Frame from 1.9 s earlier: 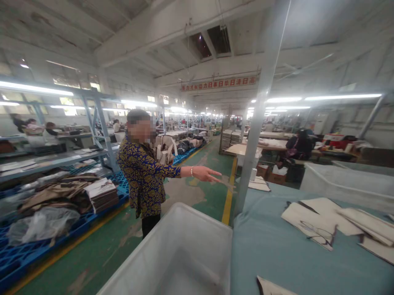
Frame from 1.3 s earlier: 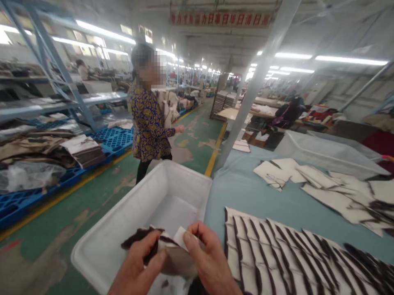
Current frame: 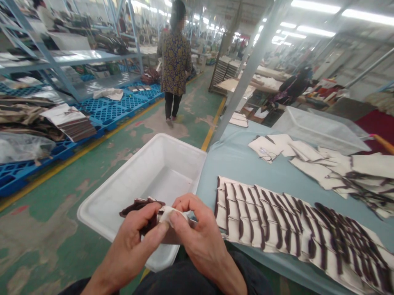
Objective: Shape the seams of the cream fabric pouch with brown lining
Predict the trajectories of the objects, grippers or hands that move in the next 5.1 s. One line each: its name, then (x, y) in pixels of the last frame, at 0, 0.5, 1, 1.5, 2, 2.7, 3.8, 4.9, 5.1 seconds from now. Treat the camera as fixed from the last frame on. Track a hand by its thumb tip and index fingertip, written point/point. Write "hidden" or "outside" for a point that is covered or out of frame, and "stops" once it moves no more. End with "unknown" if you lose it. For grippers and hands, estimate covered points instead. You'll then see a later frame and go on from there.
cream fabric pouch with brown lining: (158, 221) (163, 248) (157, 254) (151, 253) (158, 254) (161, 253) (165, 229) (169, 224) (168, 223)
left hand: (168, 217)/(169, 224) (158, 217)/(150, 233) (165, 220)/(157, 242) (155, 215)/(147, 235) (166, 223)/(161, 232) (150, 203)/(143, 236) (161, 215)/(157, 243) (167, 212)/(162, 241) (168, 212)/(165, 241)
right hand: (172, 213)/(176, 223) (171, 209)/(176, 224) (158, 215)/(171, 230) (165, 210)/(173, 228) (157, 214)/(170, 237) (168, 217)/(170, 231) (171, 220)/(179, 238) (174, 218)/(183, 229) (175, 219)/(182, 228)

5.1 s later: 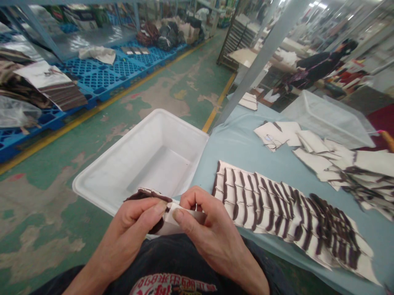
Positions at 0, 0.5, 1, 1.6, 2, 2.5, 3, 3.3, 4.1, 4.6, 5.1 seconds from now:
cream fabric pouch with brown lining: (166, 215) (165, 212) (164, 208) (160, 204) (164, 221) (170, 249) (177, 243) (182, 242) (174, 230) (170, 222) (170, 221)
left hand: (166, 203)/(161, 231) (166, 202)/(161, 230) (165, 200)/(160, 227) (165, 210)/(174, 218) (159, 215)/(166, 233) (161, 224)/(162, 248) (172, 222)/(176, 241) (172, 223)/(179, 231) (161, 213)/(175, 217) (154, 212)/(174, 205) (151, 205)/(164, 198)
right hand: (174, 211)/(182, 221) (174, 209)/(181, 218) (171, 208)/(182, 212) (166, 210)/(178, 209) (155, 230)/(174, 217) (159, 219)/(179, 232) (169, 235)/(171, 207) (169, 242)/(191, 226) (161, 217)/(182, 215) (162, 202)/(176, 210) (169, 205)/(172, 215)

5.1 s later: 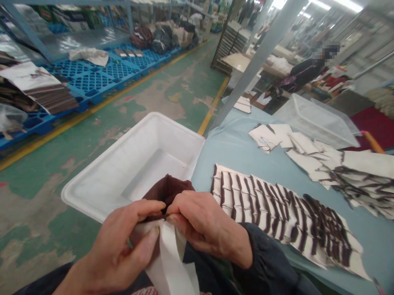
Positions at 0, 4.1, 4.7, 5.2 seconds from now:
cream fabric pouch with brown lining: (167, 236) hidden (163, 167) (163, 167)
cream fabric pouch with brown lining: (217, 182) hidden (256, 209) (269, 222)
right hand: (167, 220)/(170, 230) (228, 215)/(227, 212) (250, 188)/(246, 171) (261, 185)/(237, 187)

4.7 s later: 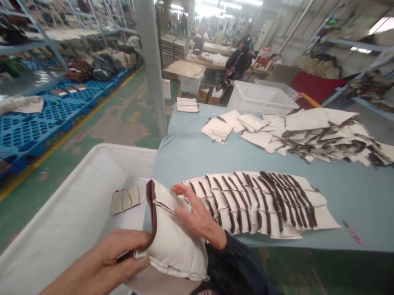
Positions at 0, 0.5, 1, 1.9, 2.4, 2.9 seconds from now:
cream fabric pouch with brown lining: (172, 236) (177, 253) (193, 264) outside outside outside
left hand: (146, 259)/(148, 264) outside unknown
right hand: (171, 209)/(173, 187) (175, 203)/(169, 208) (211, 230)/(220, 246) outside outside outside

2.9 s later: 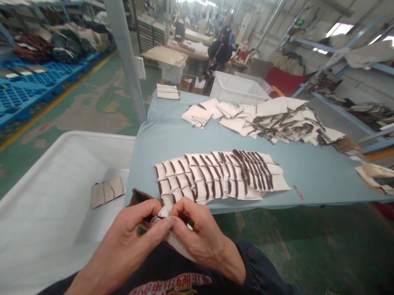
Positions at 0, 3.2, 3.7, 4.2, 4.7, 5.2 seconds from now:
cream fabric pouch with brown lining: (160, 220) hidden hidden hidden (178, 192) (178, 196)
small white rectangular strip: hidden hidden (227, 157) (215, 160) (187, 170) (185, 179)
right hand: (165, 220)/(174, 225) (230, 169)/(228, 170) (225, 165)/(225, 167) (216, 165)/(211, 172) (194, 183)/(193, 187) (193, 192)/(191, 197)

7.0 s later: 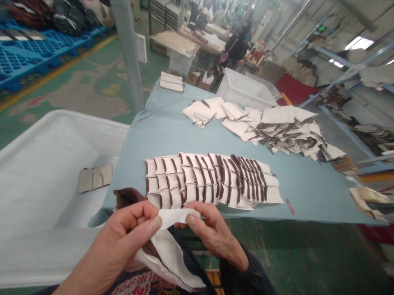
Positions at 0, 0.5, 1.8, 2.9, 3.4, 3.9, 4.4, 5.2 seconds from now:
cream fabric pouch with brown lining: (157, 244) (148, 231) (143, 224) (146, 219) (141, 208) (140, 215) (140, 218) (142, 213)
small white rectangular strip: (176, 216) (160, 203) (164, 197) (172, 201) (163, 201) (156, 205) (154, 208) (150, 203)
left hand: (171, 219)/(155, 230) (159, 201)/(153, 215) (126, 191)/(128, 226) (141, 198)/(138, 219) (151, 189)/(138, 214) (147, 192)/(137, 219) (147, 196)/(137, 221) (142, 204)/(144, 211)
right hand: (182, 215)/(182, 225) (162, 217)/(165, 202) (159, 196)/(156, 198) (165, 194)/(171, 204) (149, 201)/(152, 208) (144, 203)/(156, 205) (144, 209)/(155, 207) (141, 207)/(151, 203)

